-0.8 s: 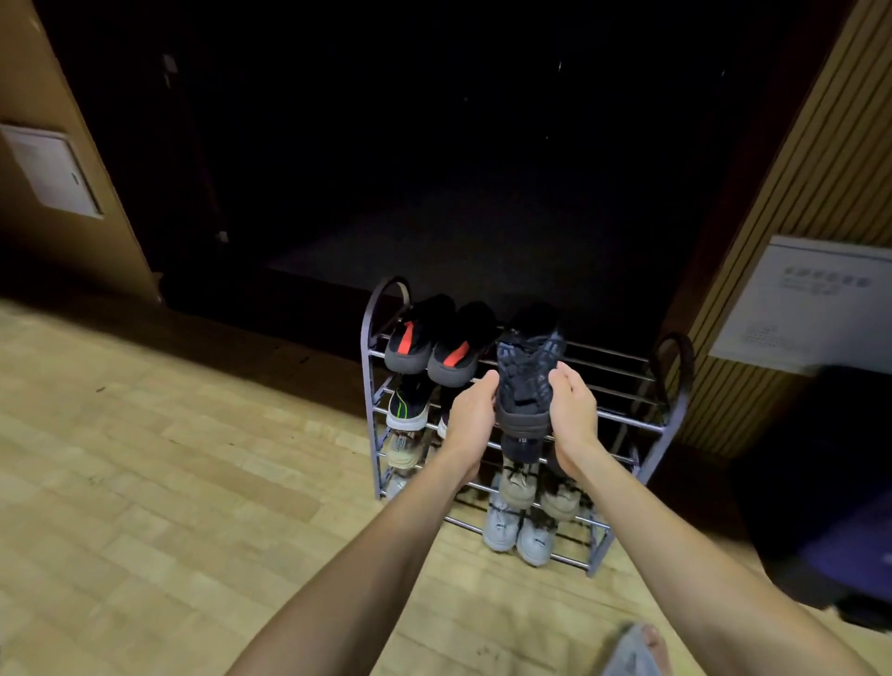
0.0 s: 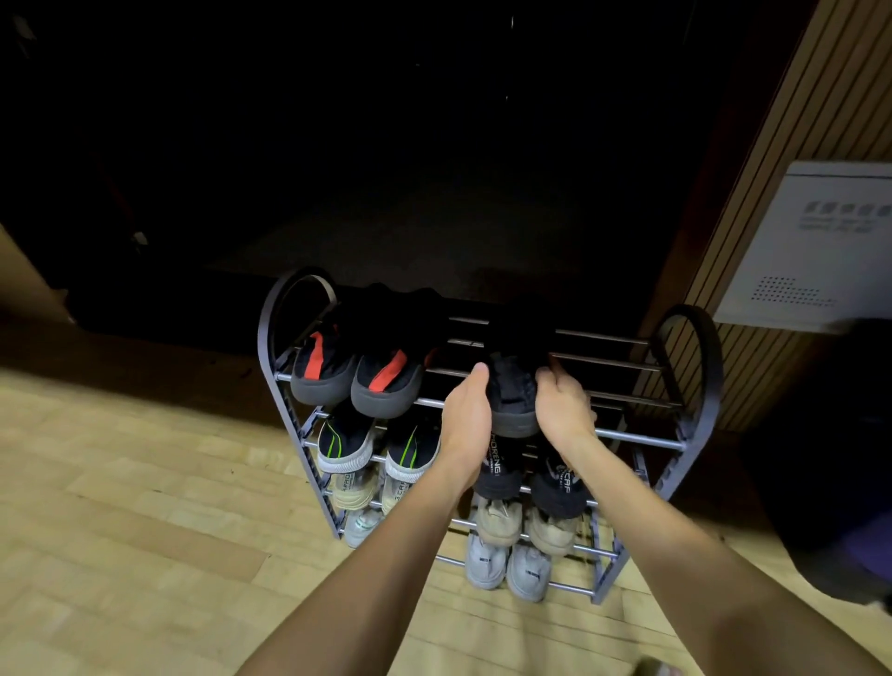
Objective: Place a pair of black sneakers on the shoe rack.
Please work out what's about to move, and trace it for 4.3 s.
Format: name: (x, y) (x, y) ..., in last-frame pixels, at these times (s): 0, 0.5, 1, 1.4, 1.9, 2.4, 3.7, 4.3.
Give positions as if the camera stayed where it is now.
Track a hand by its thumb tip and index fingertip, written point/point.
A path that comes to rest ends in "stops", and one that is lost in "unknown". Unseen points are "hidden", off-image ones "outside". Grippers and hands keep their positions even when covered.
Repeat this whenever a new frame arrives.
left hand: (485, 367)/(510, 385) (426, 359)/(453, 352) outside/(19, 332) unknown
right hand: (546, 369)/(538, 364) (570, 350)/(556, 342) (318, 245)/(262, 303) unknown

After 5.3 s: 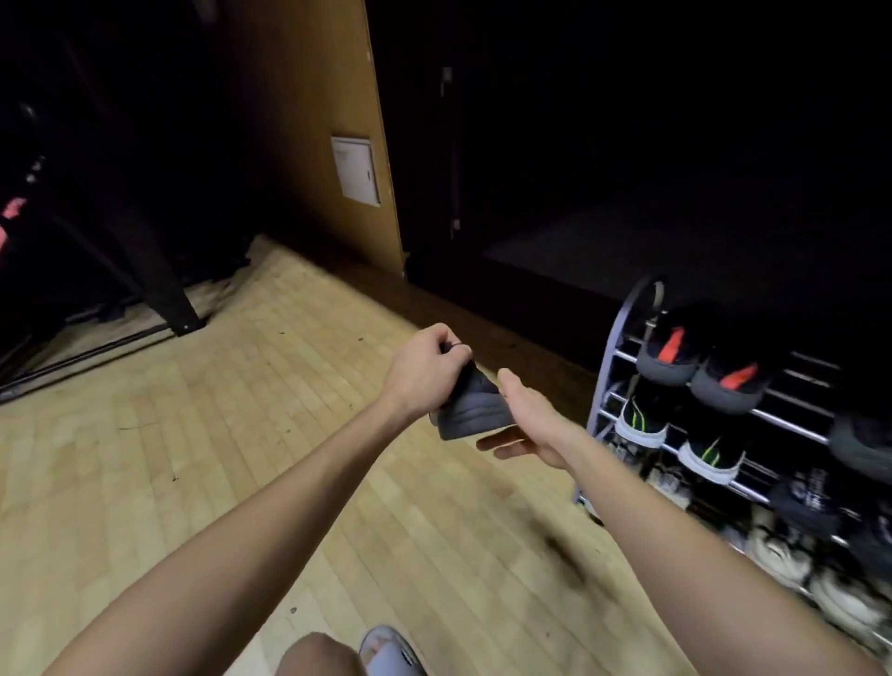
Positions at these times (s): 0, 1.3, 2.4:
black sneaker: (470, 400) outside outside
left hand: (467, 348)/(458, 362) outside outside
right hand: (503, 374)/(481, 400) outside outside

